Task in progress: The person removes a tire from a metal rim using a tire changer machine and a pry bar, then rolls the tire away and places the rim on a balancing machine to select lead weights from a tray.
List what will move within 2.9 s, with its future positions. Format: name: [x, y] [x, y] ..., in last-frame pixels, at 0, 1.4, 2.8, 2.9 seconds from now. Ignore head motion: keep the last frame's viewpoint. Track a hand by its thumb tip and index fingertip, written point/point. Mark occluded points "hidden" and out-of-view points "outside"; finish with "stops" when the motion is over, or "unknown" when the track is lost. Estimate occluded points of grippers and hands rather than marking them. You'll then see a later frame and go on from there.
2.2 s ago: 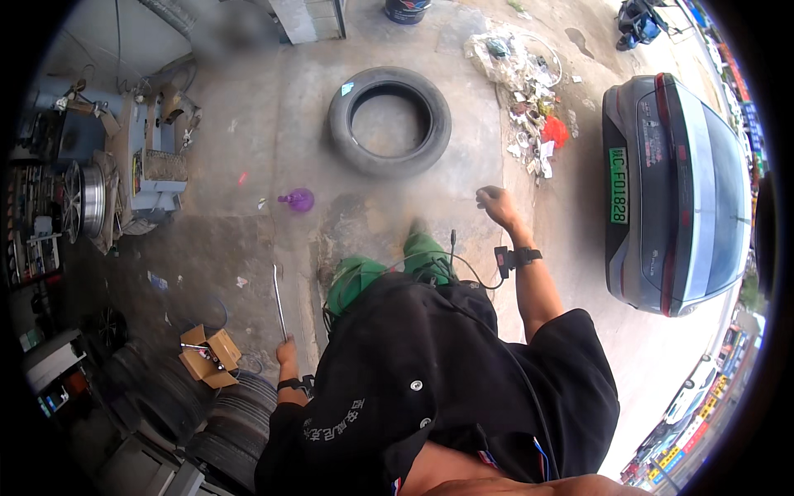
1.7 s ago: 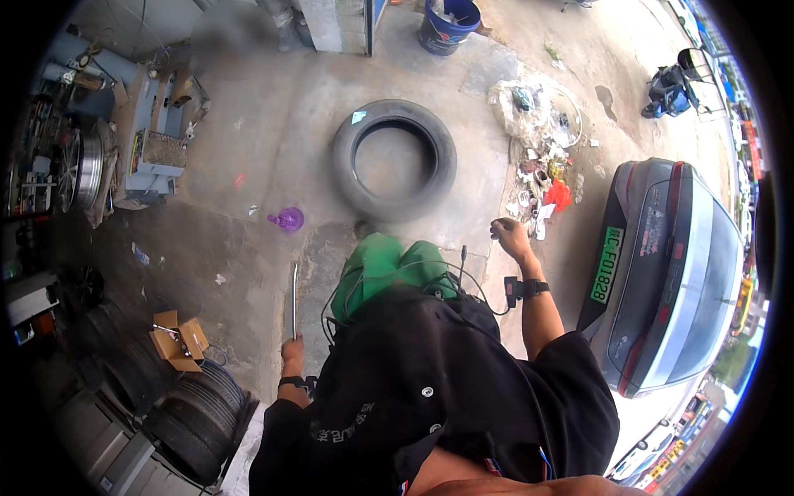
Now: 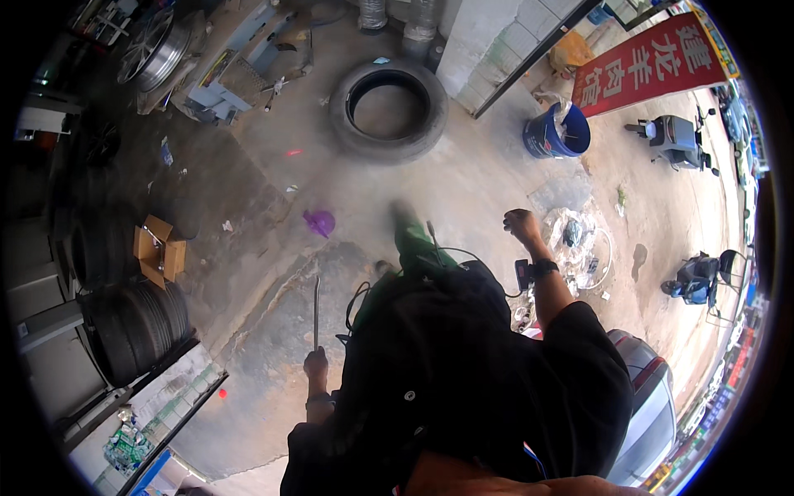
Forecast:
steel pry bar: [316, 317] [250, 350] [166, 258] [156, 255]
left hand: [321, 347]/[320, 355] [271, 370]/[274, 370] [168, 274]/[171, 277] [157, 270]/[160, 273]
right hand: [508, 214]/[505, 218] [329, 145]/[335, 143] [183, 40]/[187, 43] [187, 41]/[194, 43]

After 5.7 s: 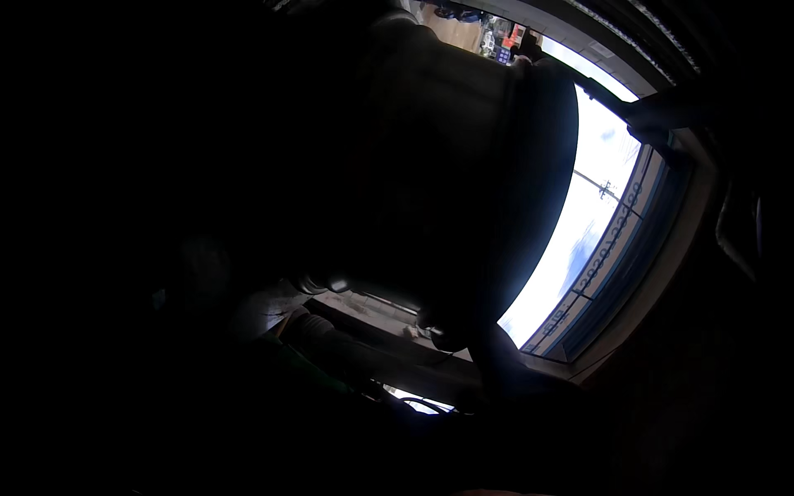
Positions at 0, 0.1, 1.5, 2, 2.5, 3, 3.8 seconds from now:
silver alloy wheel rim: [459, 186] [473, 190] [387, 165] [383, 151] [385, 147] [387, 145] [392, 152]
left hand: [149, 296]/[146, 298] [153, 283]/[149, 285] [151, 388]/[145, 387] [188, 450]/[181, 449] [196, 449]/[195, 447] [190, 444]/[178, 440] [198, 446]/[195, 444]
right hand: [461, 245]/[449, 243] [459, 250]/[447, 247] [454, 225]/[439, 224] [448, 224]/[432, 216] [442, 220]/[434, 210] [449, 220]/[432, 211] [442, 223]/[432, 215]

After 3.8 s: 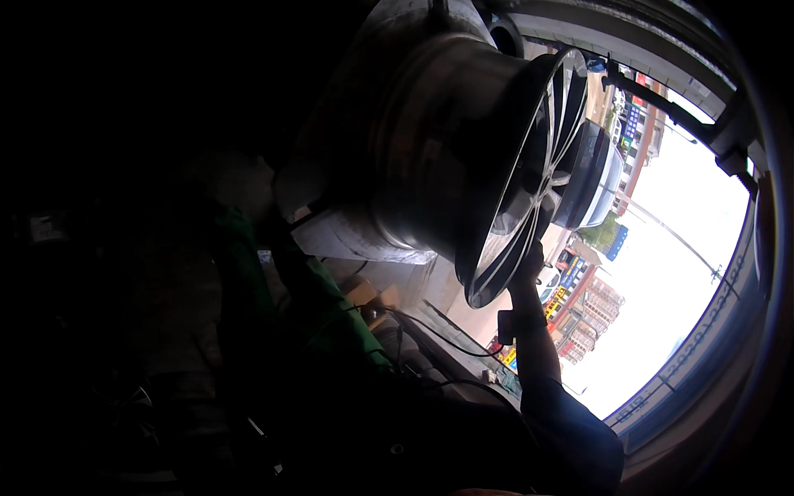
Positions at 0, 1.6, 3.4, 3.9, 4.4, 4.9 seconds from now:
steel pry bar: hidden [191, 345] [162, 372] [161, 367] [192, 374] [228, 385]
silver alloy wheel rim: [490, 167] [465, 130] [498, 144] [500, 148] [488, 151] [434, 176]
left hand: [229, 375]/[227, 375] [227, 374]/[219, 369] [187, 393]/[188, 389] [187, 390]/[190, 390] [221, 392]/[220, 391] [254, 413]/[253, 414]
right hand: [528, 240]/[521, 233] [515, 219]/[502, 222] [483, 221]/[496, 201] [479, 225]/[494, 204] [449, 267]/[461, 235] [476, 261]/[504, 244]

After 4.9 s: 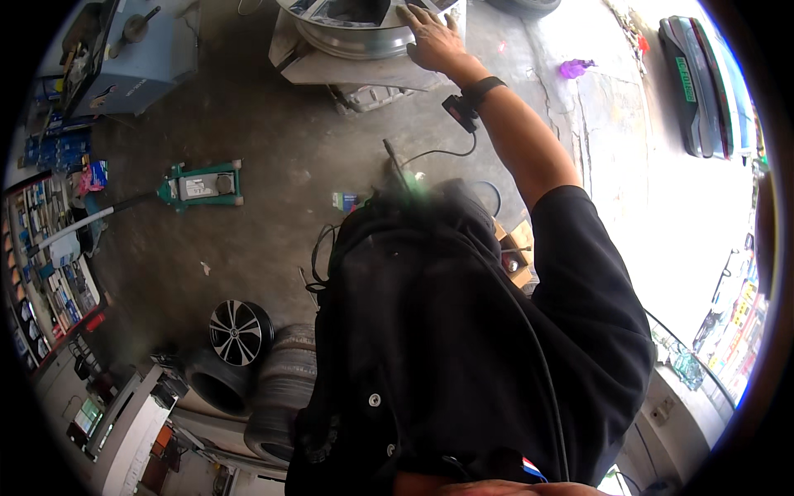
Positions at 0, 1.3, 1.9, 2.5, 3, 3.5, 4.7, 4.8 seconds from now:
steel pry bar: [306, 285] [323, 283] [254, 212] [339, 138] [504, 94] [579, 119] [502, 26] [498, 27]
silver alloy wheel rim: [360, 19] outside outside outside outside outside outside outside
left hand: [323, 322]/[329, 331] [339, 306]/[339, 310] [262, 252]/[259, 261] [327, 146]/[325, 134] [417, 58]/[422, 29] [420, 14]/[404, 1] [402, 2]/[379, 6] [401, 4]/[378, 10]
right hand: [414, 39]/[401, 7] [415, 50]/[401, 12] [409, 57]/[401, 19] [398, 146]/[404, 127] [545, 140]/[554, 144] [597, 172]/[603, 183] [524, 48]/[528, 56] [519, 47]/[524, 56]

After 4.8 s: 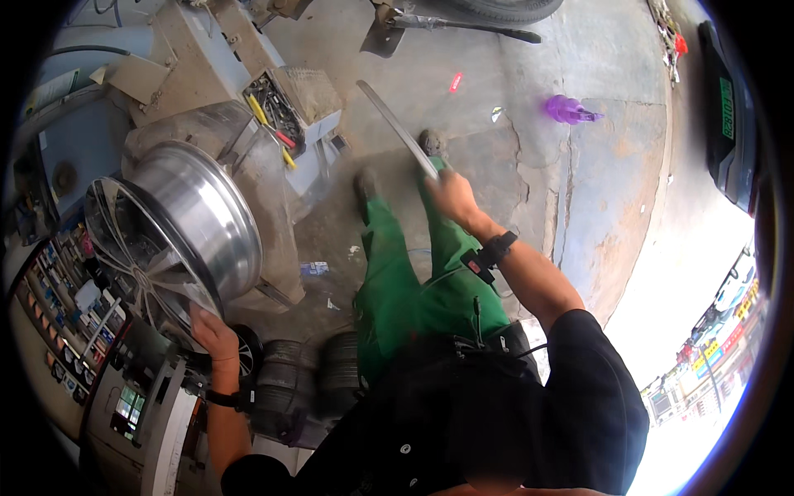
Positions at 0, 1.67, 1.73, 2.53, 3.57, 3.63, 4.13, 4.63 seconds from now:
steel pry bar: [401, 131] [289, 117] [290, 118] [322, 140] [337, 144] [339, 145] [347, 121] [320, 127]
silver alloy wheel rim: [174, 244] [169, 270] [168, 269] [167, 280] [166, 293] stops
yellow-handled tool: [268, 126] [267, 124] [267, 124] [284, 156] [302, 166] [301, 169] [299, 142] [293, 141]
left hand: [201, 309]/[193, 295] [214, 365]/[203, 347] [215, 367]/[201, 346] [220, 372]/[202, 354] [225, 377]/[214, 358] [226, 379]/[216, 359] [231, 371]/[222, 350] [228, 366]/[215, 346]
right hand: [426, 179]/[439, 183] [289, 174]/[303, 174] [290, 170]/[303, 171] [323, 211]/[331, 211] [339, 223]/[348, 225] [340, 229]/[349, 231] [332, 200]/[340, 203] [322, 192]/[330, 193]

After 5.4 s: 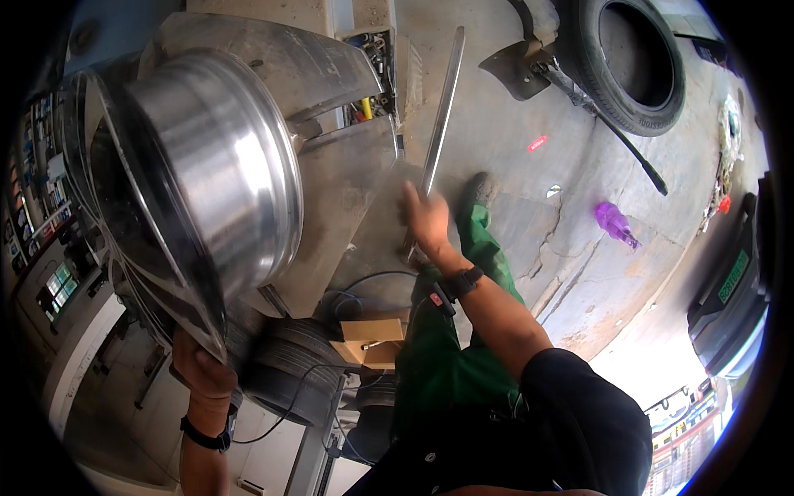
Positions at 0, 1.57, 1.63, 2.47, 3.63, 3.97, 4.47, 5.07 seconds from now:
steel pry bar: [442, 122] [324, 336] [328, 343] [379, 264] [383, 240] [390, 207] hidden hidden
silver alloy wheel rim: [186, 198] [225, 448] stops
left hand: [202, 347]/[197, 308] [461, 411]/[466, 417] [469, 411]/[475, 416] [442, 426]/[449, 424] [421, 437]/[425, 435] [412, 441]/[415, 440] [395, 437]/[394, 436] [375, 404]/[378, 404]
right hand: [407, 183]/[406, 197] [328, 334]/[335, 344] [333, 343]/[340, 353] [392, 271]/[400, 283] [389, 255]/[392, 263] [383, 235]/[387, 233] [367, 262]/[366, 259] [193, 367]/[194, 359]

